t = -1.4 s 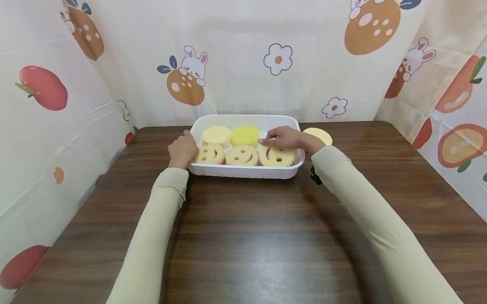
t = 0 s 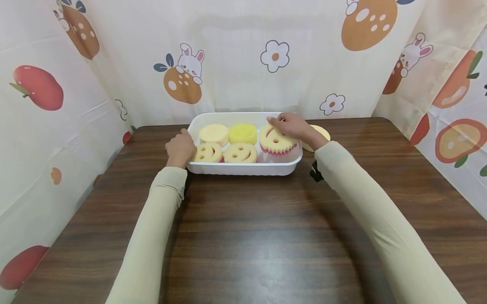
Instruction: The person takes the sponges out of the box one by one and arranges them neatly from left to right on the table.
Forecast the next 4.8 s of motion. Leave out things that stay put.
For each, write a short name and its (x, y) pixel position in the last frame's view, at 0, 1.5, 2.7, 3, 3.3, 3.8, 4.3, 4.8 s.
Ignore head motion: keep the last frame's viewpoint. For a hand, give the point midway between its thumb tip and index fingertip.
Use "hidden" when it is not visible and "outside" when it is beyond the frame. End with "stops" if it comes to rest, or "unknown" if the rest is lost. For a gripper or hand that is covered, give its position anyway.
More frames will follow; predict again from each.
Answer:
cream and pink smiley sponge: (278, 140) (296, 127) (322, 125) (327, 126) (330, 127) (337, 130) (344, 131) (349, 130)
right hand: (273, 124) (299, 111) (327, 107) (333, 109) (337, 112) (347, 115) (357, 117) (365, 117)

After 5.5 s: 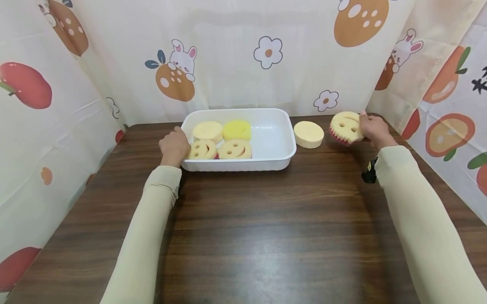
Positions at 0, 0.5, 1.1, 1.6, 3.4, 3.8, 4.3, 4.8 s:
cream and pink smiley sponge: (346, 128) (343, 132) (342, 134) (341, 135) hidden (339, 137) (332, 135) (332, 135)
right hand: (368, 115) (366, 119) (364, 123) (362, 128) unknown

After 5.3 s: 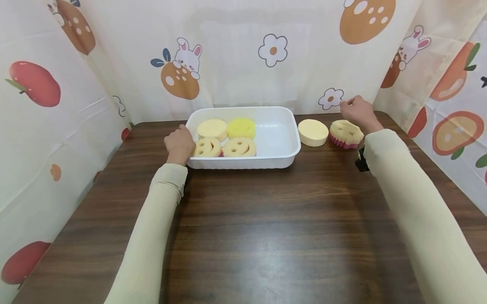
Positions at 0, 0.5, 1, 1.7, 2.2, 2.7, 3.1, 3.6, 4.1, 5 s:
right hand: (350, 102) (342, 97) (335, 94) (321, 90) (311, 87) (301, 84) (292, 84) (285, 85) (278, 86) (266, 92)

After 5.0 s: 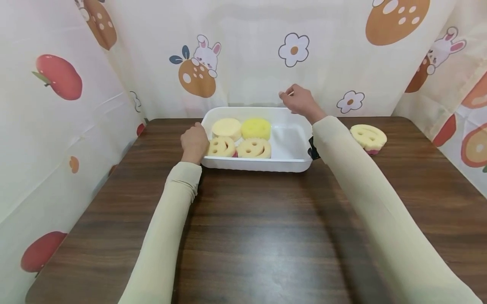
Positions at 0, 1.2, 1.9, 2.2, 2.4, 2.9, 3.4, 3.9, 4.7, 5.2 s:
right hand: (285, 93) (272, 102) (271, 110) (270, 114) (270, 115) (269, 116) (267, 119) (267, 121) (267, 123) (267, 125)

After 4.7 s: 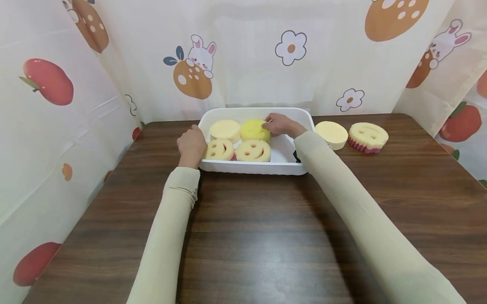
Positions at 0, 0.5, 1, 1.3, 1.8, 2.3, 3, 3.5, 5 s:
bright yellow round sponge: (255, 130) (255, 131) (256, 131) (256, 131) (258, 130) (260, 130) (263, 129) (262, 124) (271, 111)
right hand: (265, 124) (265, 126) (265, 125) (266, 125) (267, 123) (269, 121) (272, 117) (272, 111) (284, 98)

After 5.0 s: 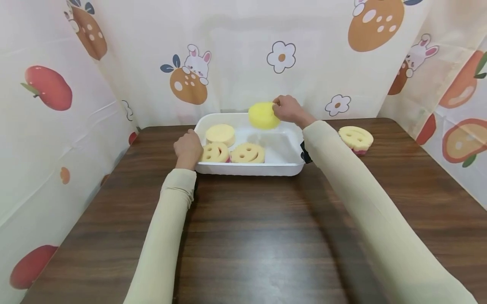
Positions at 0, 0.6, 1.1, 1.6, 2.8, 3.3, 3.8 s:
bright yellow round sponge: (264, 116) (272, 115) (283, 114) (292, 113) (317, 110) (332, 114) (342, 116)
right hand: (275, 103) (284, 103) (295, 102) (304, 98) (331, 96) (348, 98) (359, 102)

